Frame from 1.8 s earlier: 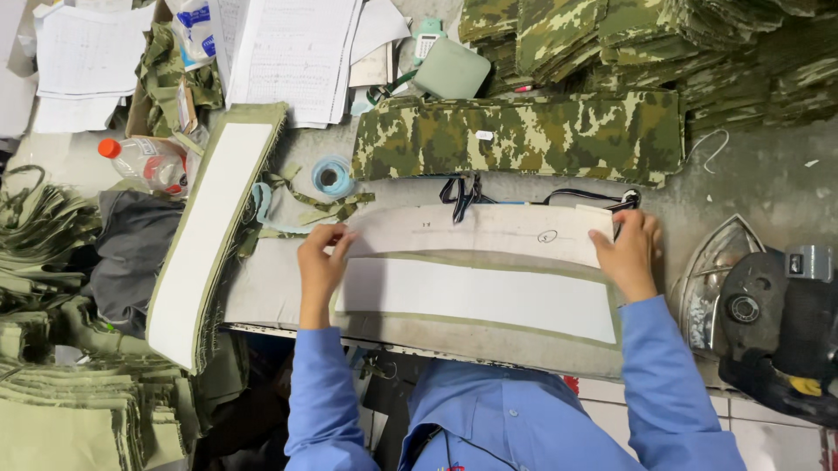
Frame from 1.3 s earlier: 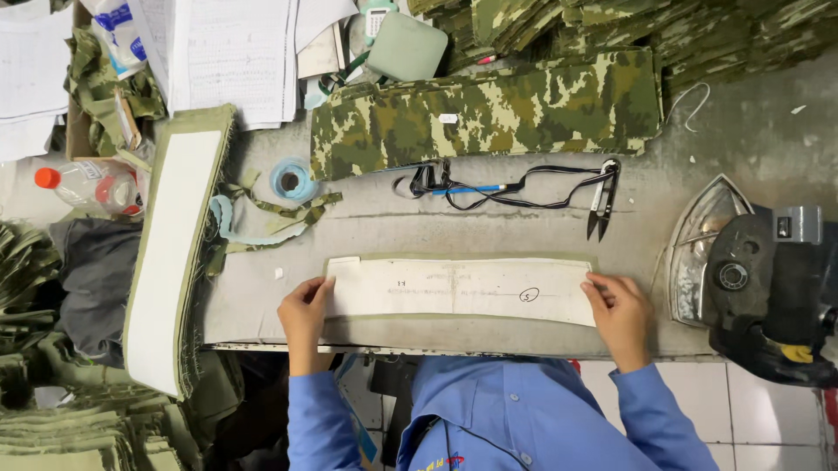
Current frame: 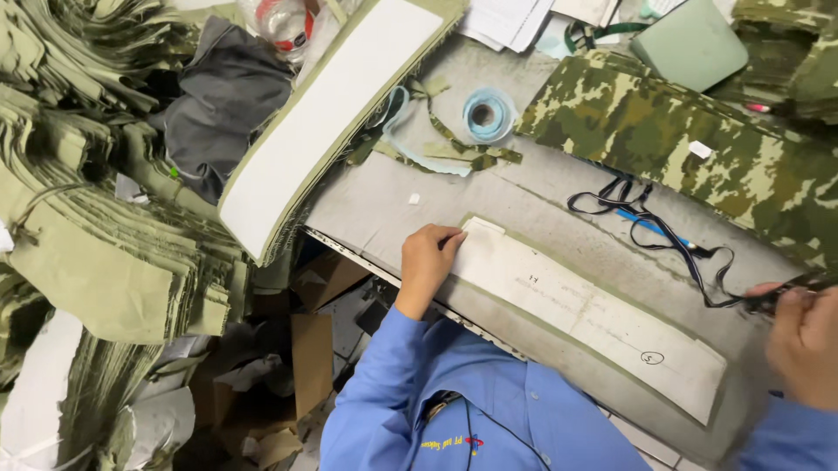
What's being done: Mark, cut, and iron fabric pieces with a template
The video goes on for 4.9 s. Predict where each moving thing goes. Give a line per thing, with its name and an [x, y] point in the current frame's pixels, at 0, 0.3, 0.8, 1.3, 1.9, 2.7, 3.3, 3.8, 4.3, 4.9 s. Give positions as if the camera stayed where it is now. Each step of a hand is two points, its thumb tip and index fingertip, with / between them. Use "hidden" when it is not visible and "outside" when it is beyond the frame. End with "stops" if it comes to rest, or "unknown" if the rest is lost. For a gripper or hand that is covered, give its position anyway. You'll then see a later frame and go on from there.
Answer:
white card collar template: [587, 311] [575, 305] [570, 298] [567, 296] [563, 294] [563, 298] [570, 298] [573, 297] [553, 285] [559, 291]
camouflage collar piece with white interfacing: [576, 334] [559, 324] [556, 315] [554, 314] [549, 313] [556, 311] [566, 302] [570, 301] [551, 293] [568, 323]
black thread snips: [782, 296] [605, 216] [525, 200] [519, 204] [511, 209] [711, 316] [704, 313] [759, 296] stops
steam iron: [837, 442] [837, 442] [837, 442] [837, 442] [837, 442] [837, 442] [837, 442] outside [694, 402] [602, 298]
black lanyard cord: [642, 222] [615, 212] [611, 224] [629, 191] [617, 189] [624, 220] [632, 214] [648, 213] stops
left hand: [461, 236]/[460, 232] [458, 234]/[461, 231] [458, 236]/[458, 232] [458, 235]/[459, 232] [455, 234]/[456, 231] [628, 308]/[640, 293] [668, 316]/[672, 317] [667, 330]/[673, 323] [647, 321]/[656, 317] [503, 243]/[534, 243]
right hand: [794, 283]/[749, 296] [611, 224]/[607, 225] [539, 204]/[539, 198] [518, 217]/[540, 198] [501, 223]/[521, 204] [696, 331]/[717, 307] [692, 325]/[711, 303] outside [757, 408]/[778, 370] [615, 295]/[623, 247]

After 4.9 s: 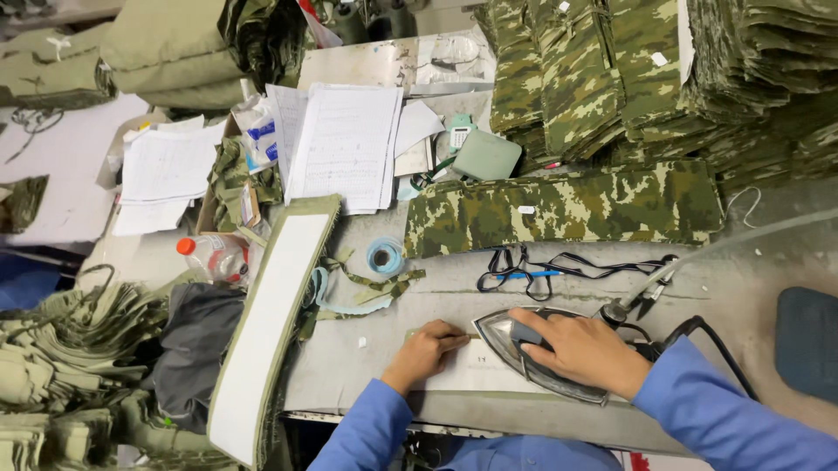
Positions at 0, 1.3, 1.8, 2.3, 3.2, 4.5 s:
white card collar template: [511, 366] [506, 361] [521, 367] [546, 372] [565, 301] [553, 302]
camouflage collar piece with white interfacing: [504, 390] [473, 386] [482, 385] [548, 392] [526, 370] [474, 368]
steam iron: [557, 353] [490, 346] [511, 367] [816, 369] [692, 338] [692, 338]
blue pencil: [526, 275] [526, 275] [526, 275] [526, 275] [526, 275] [586, 277]
black lanyard cord: [537, 270] [537, 270] [537, 270] [537, 270] [537, 270] [556, 276]
left hand: [449, 350]/[469, 338] [433, 352]/[432, 347] [442, 362]/[436, 343] [419, 362]/[413, 358] [411, 364]/[396, 364] [366, 372]/[371, 378]
right hand: [526, 349]/[512, 310] [484, 360]/[469, 326] [519, 382]/[506, 347] outside [512, 283]/[514, 280] [576, 252]/[564, 252]

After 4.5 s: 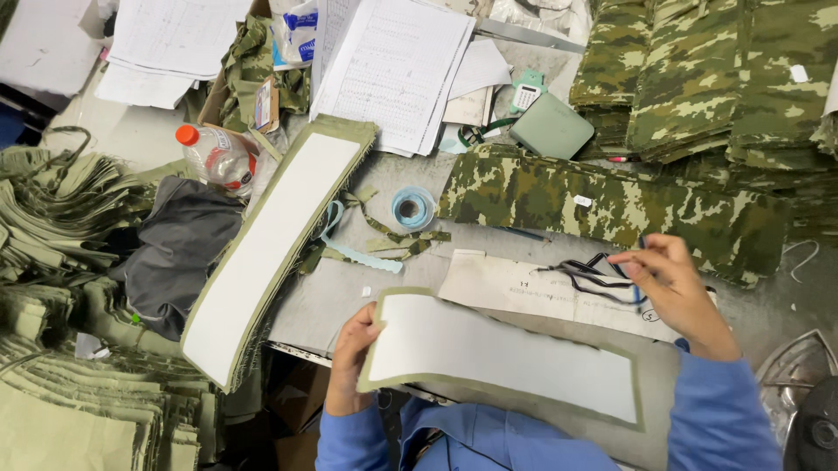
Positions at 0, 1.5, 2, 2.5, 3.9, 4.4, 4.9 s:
camouflage collar piece with white interfacing: [504, 353] [617, 210] [587, 210] stops
blue pencil: [638, 288] [758, 252] [649, 283] [518, 322] [543, 335] [575, 341] [552, 328]
light blue sticker strip: [348, 253] [348, 253] [355, 272] [349, 254] [513, 278] [501, 282] [480, 286]
black lanyard cord: [592, 275] [606, 293] stops
left hand: [381, 326]/[383, 333] [526, 176]/[518, 168] [348, 248]/[319, 234] [361, 262]/[346, 264] [489, 324]/[487, 300] [486, 312]/[491, 309] [496, 322]/[490, 305]
right hand: [636, 260]/[620, 255] [735, 243]/[772, 252] unknown

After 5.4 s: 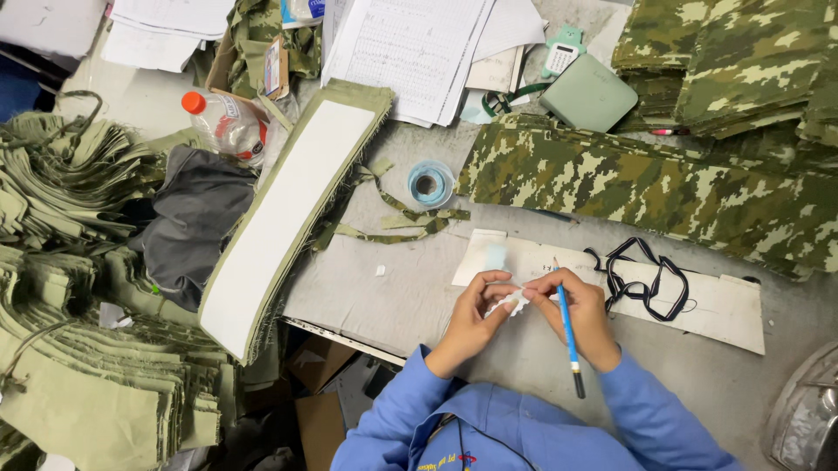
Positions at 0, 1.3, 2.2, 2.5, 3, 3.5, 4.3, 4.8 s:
camouflage collar piece with white interfacing: [648, 187] [631, 212] [639, 223] [650, 189] [654, 198] [651, 203] [635, 186] [635, 186]
blue pencil: [568, 327] [722, 203] [715, 212] [670, 229] [667, 231] [667, 233] [611, 238] [611, 238]
light blue sticker strip: [504, 281] [509, 234] [509, 234] [509, 234] [509, 234] [509, 234] [509, 234] [495, 224]
left hand: [513, 302]/[508, 274] [615, 266]/[623, 267] [620, 266]/[632, 261] [510, 169]/[499, 135] [507, 166]/[492, 145] [505, 169]/[490, 151] [286, 222]/[246, 223] [279, 226]/[247, 217]
right hand: [527, 289]/[542, 292] [654, 182]/[662, 188] [659, 190]/[670, 186] [620, 186]/[631, 192] [618, 185]/[624, 192] [619, 187]/[626, 196] [596, 305]/[609, 277] [481, 293]/[493, 244]

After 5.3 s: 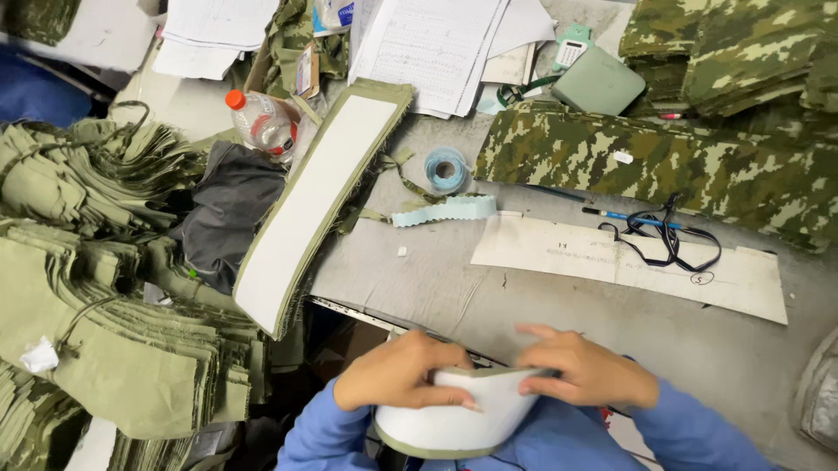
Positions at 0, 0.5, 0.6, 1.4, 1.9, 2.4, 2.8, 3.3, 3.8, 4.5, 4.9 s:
white card collar template: [625, 258] [630, 262] [630, 268] [579, 337] [579, 333] [587, 339] [564, 336] [543, 332] [540, 327] [566, 333] [564, 330]
camouflage collar piece with white interfacing: [456, 412] [599, 350] [599, 350] [599, 350] [599, 350] [591, 359] [562, 357] [545, 352] [544, 347] [562, 355] [553, 344]
black thread snips: hidden hidden hidden [737, 281] [737, 281] [742, 287] [687, 274] [506, 250] [494, 254] [675, 304] [705, 307]
black lanyard cord: [668, 238] [668, 238] [668, 238] [668, 238] [668, 238] [668, 238] [638, 222] [576, 224] [562, 217] [627, 246] [638, 239]
left hand: [469, 404]/[462, 380] [482, 255]/[471, 234] [494, 251]/[484, 223] [447, 287]/[437, 286] [447, 284]/[438, 281] [453, 289]/[450, 288] [447, 288]/[446, 287] [445, 286]/[445, 285] [446, 285]/[444, 285] [508, 292]/[501, 277] [651, 337]/[656, 328]
right hand: [529, 394]/[515, 357] [721, 296]/[763, 281] [735, 293]/[775, 278] [709, 400]/[714, 383] [707, 395]/[707, 378] [750, 308]/[727, 278] [694, 275]/[688, 265] [501, 264]/[520, 245] [486, 269]/[499, 248] [666, 323]/[675, 295] [690, 327]/[711, 298]

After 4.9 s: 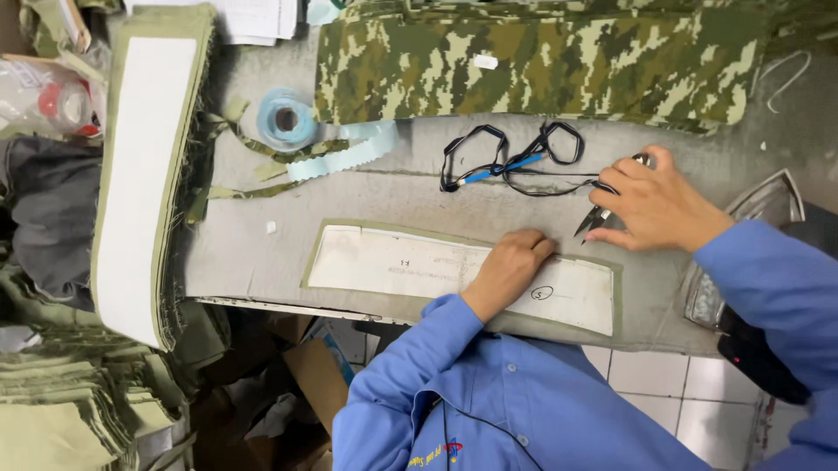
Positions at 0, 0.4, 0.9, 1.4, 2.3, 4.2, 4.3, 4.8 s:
white card collar template: [461, 268] [464, 269] [467, 271] [465, 269] [458, 268] [471, 289] [479, 302] [532, 199]
camouflage collar piece with white interfacing: [458, 280] [462, 281] [467, 282] [465, 279] [436, 292] [491, 373] [491, 373] [483, 308]
black thread snips: [597, 216] [590, 233] [589, 226] [621, 179] [621, 179] [621, 179] [621, 179] hidden
steam iron: [753, 281] [753, 281] [753, 281] [765, 275] [515, 266] hidden [807, 308] [807, 308]
left hand: [548, 257]/[552, 246] [558, 255]/[557, 253] [558, 260]/[561, 258] [561, 262]/[572, 252] [399, 250]/[416, 237] [333, 272]/[334, 270] [338, 317]/[343, 314] [338, 252]/[308, 241]
right hand: [583, 241]/[604, 203] [579, 254]/[587, 220] [589, 245]/[588, 201] [811, 241]/[809, 248] [480, 280]/[471, 237] unknown

